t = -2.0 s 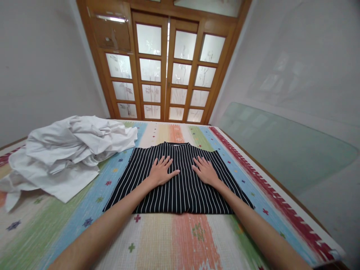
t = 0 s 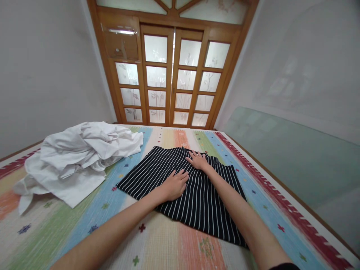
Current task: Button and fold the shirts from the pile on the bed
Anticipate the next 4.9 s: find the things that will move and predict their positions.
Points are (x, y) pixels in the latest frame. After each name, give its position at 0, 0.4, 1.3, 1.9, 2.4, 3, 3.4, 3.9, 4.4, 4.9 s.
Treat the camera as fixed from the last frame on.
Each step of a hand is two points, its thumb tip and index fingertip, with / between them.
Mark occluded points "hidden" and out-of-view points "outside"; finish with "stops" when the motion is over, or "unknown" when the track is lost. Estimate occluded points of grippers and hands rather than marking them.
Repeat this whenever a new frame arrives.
black shirt with white stripes: (189, 186) (189, 188) (187, 187) (188, 189) (181, 187) (181, 186) (181, 176) (181, 175) (184, 174) (180, 188)
left hand: (186, 185)/(192, 178) (173, 176)/(185, 174) (148, 176)/(139, 169) (167, 183)/(157, 165) (158, 166)/(148, 155) (158, 163)/(158, 155) (157, 155)/(154, 150) (156, 152)/(153, 149) (152, 149)/(148, 150) (154, 163)/(150, 165)
right hand: (186, 157)/(189, 152) (192, 157)/(199, 155) unknown

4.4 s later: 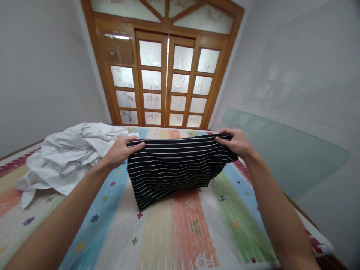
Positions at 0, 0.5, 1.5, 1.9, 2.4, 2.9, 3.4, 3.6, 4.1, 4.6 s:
black shirt with white stripes: (175, 165) (174, 182) (174, 181) (174, 181) (176, 183) (173, 183) (189, 186) (189, 187) (186, 188) (191, 181)
left hand: (147, 144)/(144, 146) (149, 160)/(146, 162) (164, 207)/(173, 190) (156, 177)/(158, 168) (167, 160)/(167, 155) (162, 160)/(156, 161) (169, 188)/(158, 196) (176, 181)/(171, 179) (182, 204)/(181, 183) (192, 207)/(188, 184)
right hand: (212, 138)/(213, 137) (194, 159)/(194, 156) (185, 185)/(181, 170) (184, 219)/(171, 205) (160, 214)/(151, 200) (181, 212)/(166, 207) (212, 172)/(205, 171) (196, 166)/(195, 160) (190, 176)/(191, 168) (192, 184)/(195, 173)

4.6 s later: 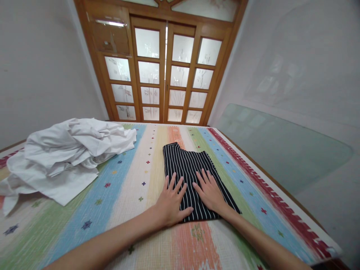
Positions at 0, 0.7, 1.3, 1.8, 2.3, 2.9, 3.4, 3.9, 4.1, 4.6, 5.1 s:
black shirt with white stripes: (192, 181) (210, 156) (212, 147) (214, 146) (214, 148) (215, 154) stops
white button-up shirt: (74, 141) (74, 141) (74, 141) (74, 141) (74, 141) (74, 141) (74, 142) (71, 142) (64, 136) (140, 174) (153, 172)
left hand: (194, 210)/(189, 185) (211, 171)/(205, 161) (213, 162)/(207, 153) (219, 162)/(211, 154) (205, 167)/(204, 158) (106, 149)/(103, 135) (108, 143)/(102, 132) (51, 114)/(50, 121) (69, 90)/(76, 100) (174, 184)/(173, 185) (162, 173)/(160, 164)
right hand: (193, 185)/(196, 172) (210, 159)/(212, 153) (214, 154)/(210, 153) (216, 153)/(216, 149) (219, 154)/(218, 150) (192, 152)/(194, 147) (196, 152)/(196, 147) (194, 152)/(195, 147) (180, 145)/(177, 144) (165, 154)/(165, 154) (189, 154)/(191, 146)

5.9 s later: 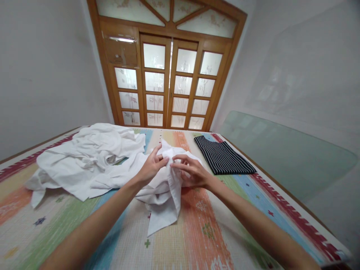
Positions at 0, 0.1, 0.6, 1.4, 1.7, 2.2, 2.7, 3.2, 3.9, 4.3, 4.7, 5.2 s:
white button-up shirt: (162, 178) (162, 178) (162, 179) (171, 166) (178, 162) (178, 158) (173, 154) (177, 169) (181, 192) stops
left hand: (171, 158)/(166, 144) (170, 155)/(163, 142) (180, 172)/(164, 149) (165, 167)/(164, 165) (172, 178)/(169, 171) (141, 143)/(143, 142) (105, 120)/(111, 123) (95, 119)/(96, 123) (141, 148)/(137, 150) (131, 142)/(132, 144) (134, 153)/(136, 147) (158, 148)/(161, 147)
right hand: (183, 172)/(169, 167) (184, 171)/(168, 167) (180, 166)/(174, 164) (199, 141)/(199, 142) (204, 134)/(204, 135) (209, 133)/(212, 134) (223, 131)/(227, 135) (277, 144)/(270, 146) (201, 146)/(200, 144) (181, 145)/(180, 141) (188, 155)/(188, 149) (187, 150)/(186, 149)

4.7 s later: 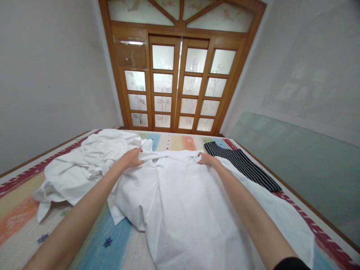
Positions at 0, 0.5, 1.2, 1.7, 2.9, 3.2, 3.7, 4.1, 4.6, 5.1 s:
white button-up shirt: (186, 206) (188, 205) (189, 204) (188, 199) (184, 196) (182, 194) (182, 194) (182, 195) (187, 198) (186, 199)
left hand: (141, 162)/(143, 155) (166, 156)/(169, 154) (163, 155)/(163, 156) (160, 147)/(155, 148) (159, 145)/(158, 143) (158, 146)/(155, 146) (149, 155)/(145, 156) (158, 144)/(159, 146) (172, 162)/(175, 165) (145, 178)/(145, 175)
right hand: (198, 165)/(198, 157) (197, 159)/(196, 158) (202, 155)/(200, 153) (207, 149)/(208, 150) (192, 147)/(191, 146) (176, 156)/(178, 151) (175, 153)/(176, 146) (169, 151)/(167, 151) (171, 162)/(169, 152) (172, 151)/(172, 152)

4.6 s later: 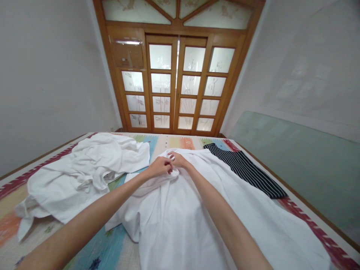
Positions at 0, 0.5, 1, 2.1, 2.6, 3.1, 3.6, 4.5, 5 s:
white button-up shirt: (186, 207) (184, 208) (186, 206) (195, 215) (199, 226) (199, 228) (207, 246) (199, 239) (193, 229)
left hand: (168, 168)/(173, 171) (140, 186)/(141, 182) (133, 182)/(129, 184) (86, 149)/(68, 146) (134, 207)/(135, 194) (134, 194)/(130, 195) (166, 255)/(177, 215) outside/(113, 269) outside
right hand: (168, 166)/(167, 156) (169, 155)/(169, 156) (186, 156)/(185, 156) (185, 167)/(181, 166) (170, 197)/(170, 180) (163, 191)/(166, 179) unknown

